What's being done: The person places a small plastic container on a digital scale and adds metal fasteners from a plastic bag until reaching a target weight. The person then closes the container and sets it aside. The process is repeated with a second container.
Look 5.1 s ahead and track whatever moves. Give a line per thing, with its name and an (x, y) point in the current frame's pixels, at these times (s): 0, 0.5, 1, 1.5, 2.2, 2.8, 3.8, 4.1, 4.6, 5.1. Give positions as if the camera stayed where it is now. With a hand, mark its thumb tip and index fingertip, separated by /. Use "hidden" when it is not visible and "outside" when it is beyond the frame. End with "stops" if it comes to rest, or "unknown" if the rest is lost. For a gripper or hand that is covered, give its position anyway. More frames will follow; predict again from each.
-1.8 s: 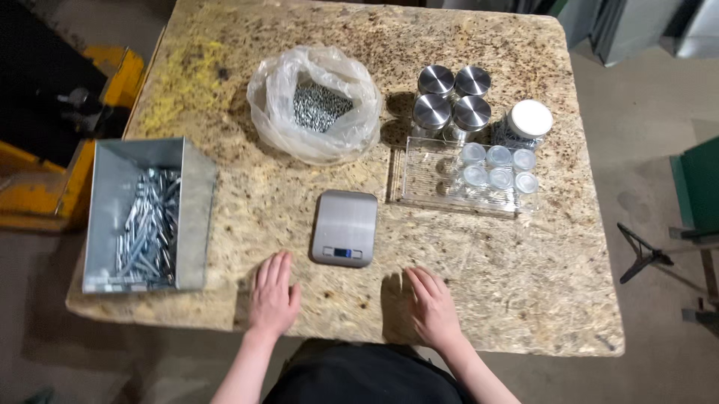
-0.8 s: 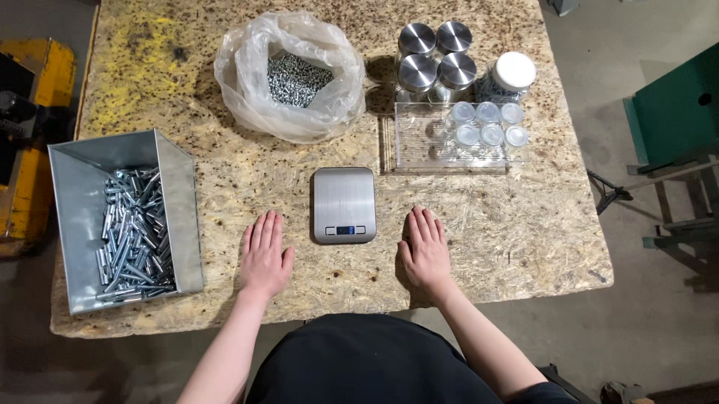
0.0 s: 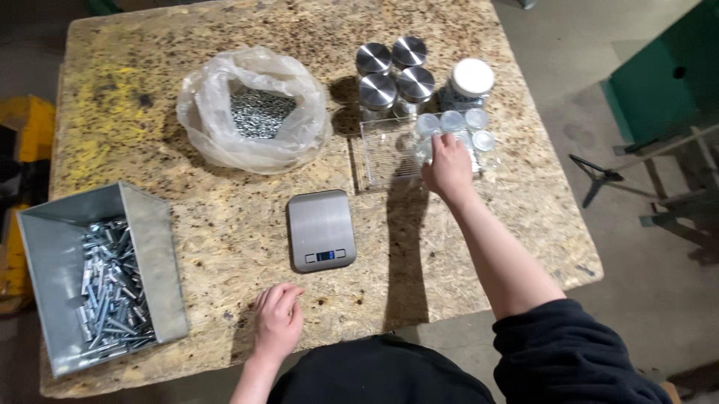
small clear plastic container: (431, 150) (434, 148) (336, 255) (320, 282) (317, 266) (316, 254) (319, 219) stops
round translucent plastic lid: (415, 113) (436, 142) (332, 244) (312, 280) hidden hidden (261, 266) (264, 262) (266, 251) (266, 251)
left hand: (296, 303)/(303, 289) (291, 300)/(295, 288) (316, 256)/(318, 229) (334, 292)/(334, 269) (322, 264)/(313, 266) (289, 243)/(298, 259) (273, 276)/(251, 252) (272, 272)/(254, 250) (307, 285)/(311, 267) (306, 289)/(309, 264)
right hand: (423, 162)/(433, 134) (422, 154)/(438, 130) (342, 249)/(344, 204) (317, 322)/(313, 301) (310, 279)/(318, 272) (315, 277)/(319, 252) (312, 238)/(311, 209) (317, 244)/(316, 196) (366, 298)/(359, 277) (366, 301)/(360, 284)

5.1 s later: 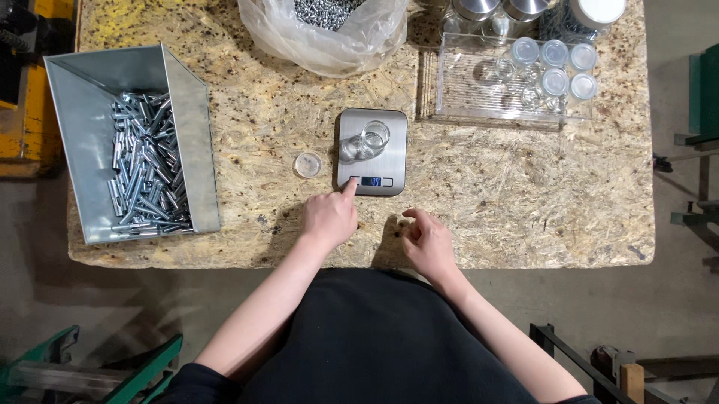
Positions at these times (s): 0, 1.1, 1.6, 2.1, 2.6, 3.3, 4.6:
pinch of small metal fasteners: hidden hidden hidden hidden hidden (336, 26) (378, 137)
left hand: (349, 212)/(355, 187) (344, 205)/(353, 183) (304, 199)/(302, 179) (299, 194)/(302, 184) (302, 198)/(300, 180) stops
right hand: (407, 236)/(405, 219) (408, 233)/(404, 215) (421, 146)/(422, 137) (344, 13)/(331, 15) (339, 11)/(328, 8) (335, 8)/(336, 31) (371, 130)/(365, 124)

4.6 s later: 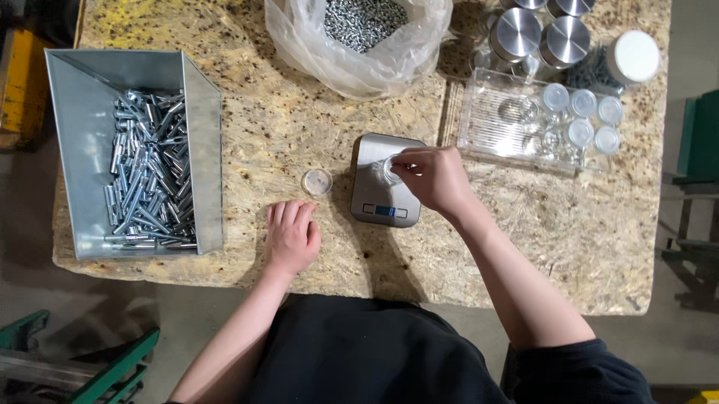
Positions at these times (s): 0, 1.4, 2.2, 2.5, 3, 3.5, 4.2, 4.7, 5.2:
pinch of small metal fasteners: hidden hidden hidden hidden (349, 49) (366, 35) (402, 158) (396, 167) (399, 170)
right hand: (398, 167)/(392, 160) (391, 177)/(392, 173) (374, 41)/(341, 23) (368, 35)/(350, 42) (364, 58)/(350, 56) (371, 38)/(370, 50) (399, 162)/(393, 153) (396, 173)/(392, 171) (399, 180)/(397, 176)

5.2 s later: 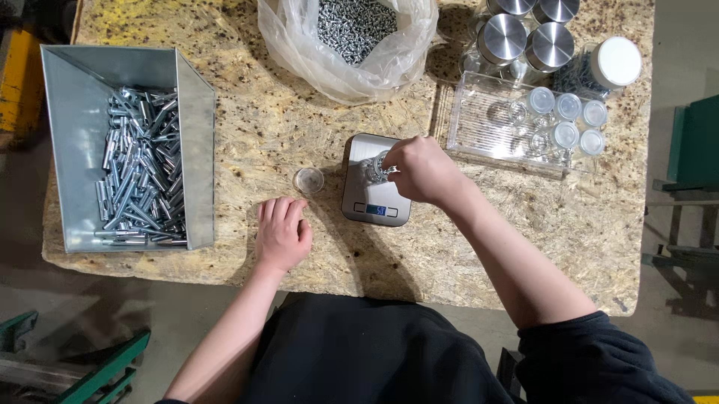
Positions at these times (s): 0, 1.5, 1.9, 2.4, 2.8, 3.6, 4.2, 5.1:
round translucent plastic lid: (309, 181) (309, 181) (309, 181) (309, 181) hidden hidden (315, 147) (320, 137)
pinch of small metal fasteners: hidden (349, 57) (358, 45) (391, 77) (394, 160) (385, 164) (380, 165) hidden
left hand: (303, 224)/(304, 206) (302, 225)/(302, 207) (303, 226)/(303, 210) (304, 221)/(306, 203) (327, 198)/(324, 160) (345, 180)/(348, 145) (322, 156)/(324, 134) (336, 182)/(344, 166)
right hand: (389, 179)/(387, 175) (357, 66)/(350, 60) (361, 52)/(353, 49) (376, 84)/(373, 72) (389, 165)/(383, 161) (383, 170)/(384, 169) (380, 170)/(381, 170) (413, 163)/(410, 159)

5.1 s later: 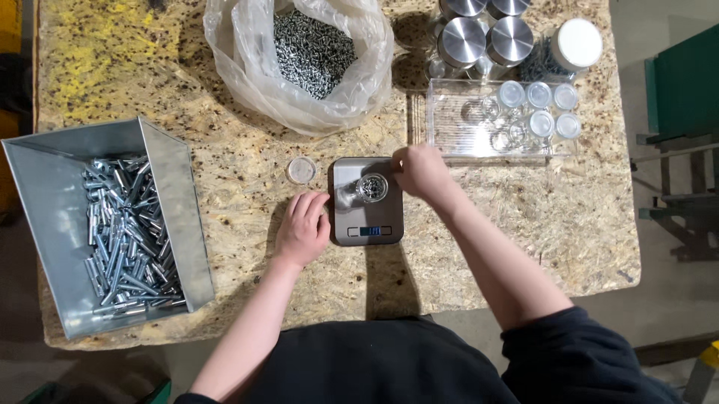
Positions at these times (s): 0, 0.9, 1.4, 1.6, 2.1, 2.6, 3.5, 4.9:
pinch of small metal fasteners: hidden hidden hidden hidden hidden (320, 57) (372, 178) (367, 187)
right hand: (398, 178)/(394, 175) (343, 104)/(337, 95) (320, 98)/(306, 68) (322, 86)/(309, 81) (327, 85)/(319, 93) (316, 69)/(313, 63) (370, 184)/(363, 171) (375, 195)/(375, 202)

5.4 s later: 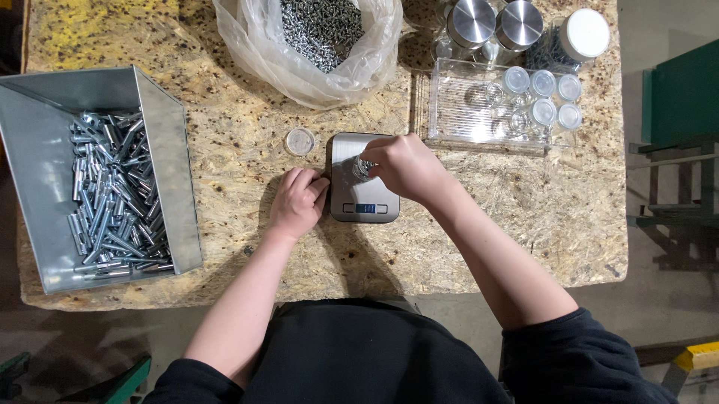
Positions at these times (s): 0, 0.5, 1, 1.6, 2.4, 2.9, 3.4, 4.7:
pinch of small metal fasteners: hidden hidden hidden hidden hidden (324, 64) (339, 31) (368, 157)
left hand: (324, 190)/(322, 187) (323, 186)/(319, 184) (332, 171)/(330, 172) (340, 172)/(342, 168) (317, 194)/(312, 179) (317, 197)/(314, 177) (319, 191)/(315, 177) (319, 199)/(315, 181)
right hand: (371, 175)/(375, 172) (383, 168)/(375, 158) (412, 183)/(406, 172) (417, 157)/(411, 144) (326, 75)/(313, 55) (335, 72)/(330, 73) (326, 37)/(332, 26) (373, 162)/(366, 158)

